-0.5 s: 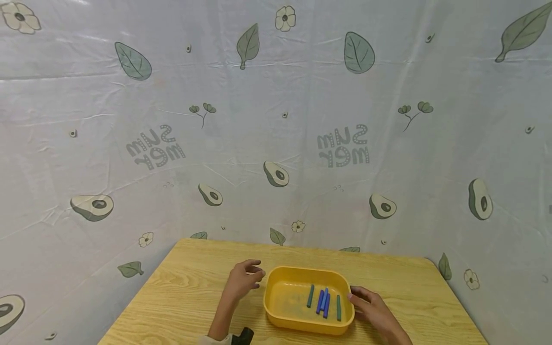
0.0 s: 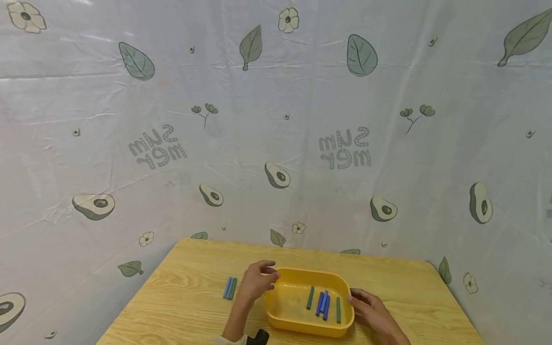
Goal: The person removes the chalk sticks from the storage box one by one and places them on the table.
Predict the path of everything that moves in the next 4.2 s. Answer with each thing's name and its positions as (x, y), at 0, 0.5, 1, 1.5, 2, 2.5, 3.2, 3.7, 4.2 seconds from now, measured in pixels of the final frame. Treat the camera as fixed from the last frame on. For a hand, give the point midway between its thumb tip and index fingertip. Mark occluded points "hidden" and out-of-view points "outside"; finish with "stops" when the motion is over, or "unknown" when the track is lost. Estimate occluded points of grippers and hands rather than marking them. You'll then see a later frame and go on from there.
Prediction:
green chalk stick: (310, 298) (310, 298) (310, 298) (310, 298) (310, 298) (311, 298) (312, 293) (303, 285) (295, 277)
left hand: (283, 268) (298, 269) (311, 276) (319, 283) (318, 289) (318, 294) (319, 290) (311, 281) (301, 273)

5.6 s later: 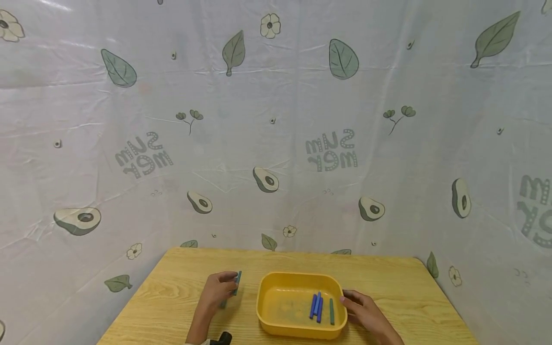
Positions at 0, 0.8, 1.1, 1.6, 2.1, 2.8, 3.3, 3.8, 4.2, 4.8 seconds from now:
green chalk stick: (237, 283) (216, 287) (216, 290) (216, 295) stops
left hand: (243, 279) (222, 284) (220, 287) (222, 288) (224, 285) (234, 278) (248, 276) (261, 272) (273, 273) (294, 278)

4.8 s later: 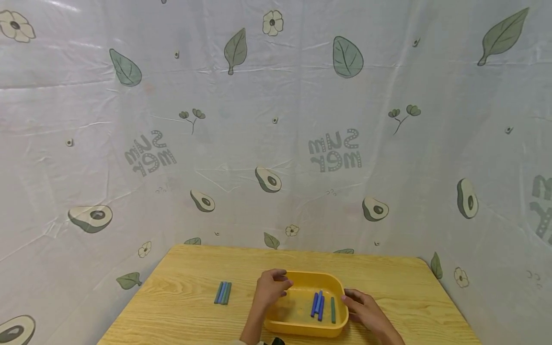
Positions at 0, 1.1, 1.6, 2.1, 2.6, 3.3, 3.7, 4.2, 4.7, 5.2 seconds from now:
dark blue chalk stick: (314, 305) (314, 305) (314, 305) (314, 306) (314, 304) (312, 301) (310, 295) (306, 291) (298, 287) (290, 284)
left hand: (296, 277) (321, 294) (322, 300) (321, 301) (320, 301) (319, 297) (318, 292) (313, 288) (305, 283) (298, 279)

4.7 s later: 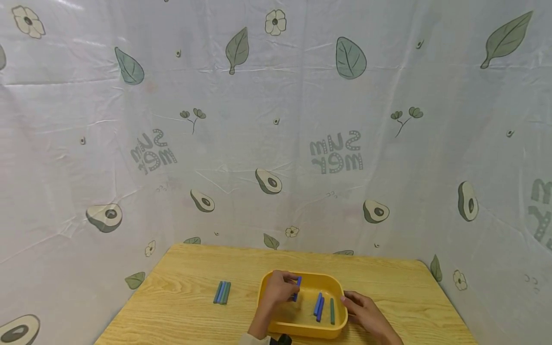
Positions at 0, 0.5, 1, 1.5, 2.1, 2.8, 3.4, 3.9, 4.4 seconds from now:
dark blue chalk stick: (298, 288) (289, 285) (280, 282) (267, 278) (254, 279) (237, 282) (224, 284) (217, 282) (216, 285)
left hand: (305, 284) (297, 280) (288, 277) (275, 274) (260, 275) (244, 277) (230, 281) (222, 279) (220, 281)

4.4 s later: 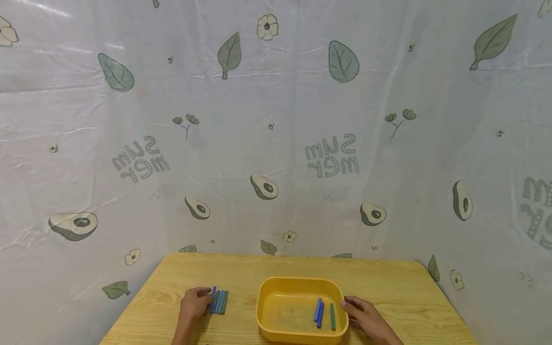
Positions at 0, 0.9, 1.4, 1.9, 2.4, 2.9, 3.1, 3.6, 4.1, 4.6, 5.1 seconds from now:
left hand: (217, 294) (218, 297) (217, 293) (222, 288) (228, 285) (234, 284) (236, 283) (248, 281) (263, 281) (280, 284) (295, 288)

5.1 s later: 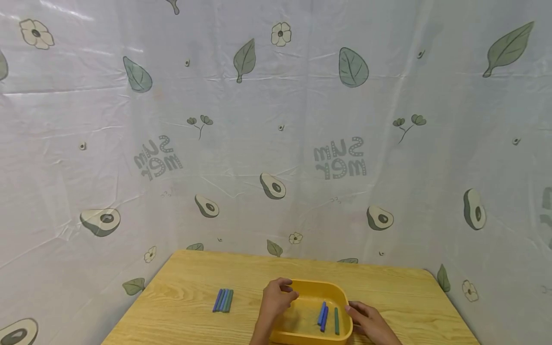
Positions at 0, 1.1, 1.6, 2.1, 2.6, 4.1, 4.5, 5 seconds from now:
light blue chalk stick: (322, 313) (322, 313) (322, 313) (322, 314) (321, 314) (314, 305) (308, 301) (296, 296)
left hand: (301, 288) (330, 296) (331, 303) (331, 309) (330, 310) (322, 300) (315, 295) (303, 291)

